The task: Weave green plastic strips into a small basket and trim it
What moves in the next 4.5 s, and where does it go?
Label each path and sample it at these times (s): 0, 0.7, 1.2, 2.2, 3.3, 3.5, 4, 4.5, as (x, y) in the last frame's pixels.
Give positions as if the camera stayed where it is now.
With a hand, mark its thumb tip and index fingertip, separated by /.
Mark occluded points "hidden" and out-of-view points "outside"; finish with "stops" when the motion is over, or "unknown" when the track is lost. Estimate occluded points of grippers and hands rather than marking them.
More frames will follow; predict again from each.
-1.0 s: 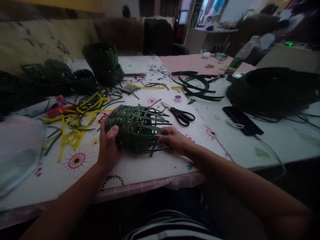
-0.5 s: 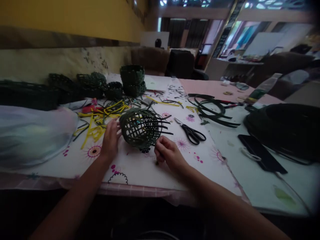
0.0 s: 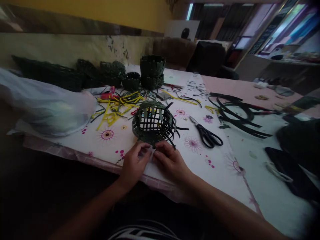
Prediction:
unfinished green woven basket: (154, 124) (156, 109) (156, 107) (159, 107) (161, 108) (161, 108) (162, 110) (159, 109)
black-handled scissors: (204, 133) (204, 133) (202, 131) (198, 115) (183, 123) (185, 129) (198, 124) (195, 123)
left hand: (149, 152)/(150, 147) (150, 117)/(148, 115) (149, 103)/(150, 105) (160, 107)/(160, 102) (181, 128)/(176, 134) (180, 132)/(178, 137) (158, 115)/(158, 111) (159, 118)/(157, 117)
right hand: (155, 152)/(155, 149) (189, 125)/(185, 126) (208, 140)/(209, 134) (206, 121)/(198, 117) (193, 136)/(182, 132) (182, 145)/(180, 125) (197, 128)/(187, 117) (191, 130)/(185, 119)

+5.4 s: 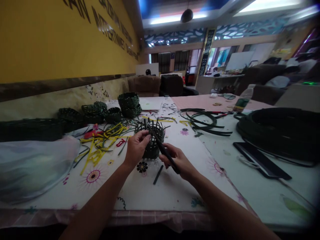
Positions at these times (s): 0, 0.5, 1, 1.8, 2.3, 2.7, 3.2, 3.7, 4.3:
unfinished green woven basket: (150, 139) (152, 140) (152, 141) (153, 142) (154, 141) (156, 140) stops
black-handled scissors: (162, 149) (163, 150) (164, 151) (163, 151) (170, 152) (177, 150) (174, 151) stops
left hand: (151, 135)/(151, 133) (153, 137)/(154, 136) (152, 138)/(152, 136) (151, 139)/(152, 138) (149, 137)/(150, 136) (149, 139)/(152, 139) (152, 141)/(155, 142) (152, 142)/(155, 143) (151, 142)/(152, 145)
right hand: (158, 156)/(157, 146) (158, 157)/(158, 148) (158, 158)/(158, 150) (157, 159)/(157, 153) (165, 160)/(165, 150) (174, 162)/(172, 152) (174, 165)/(172, 152) (174, 166)/(173, 153) (173, 165)/(171, 151)

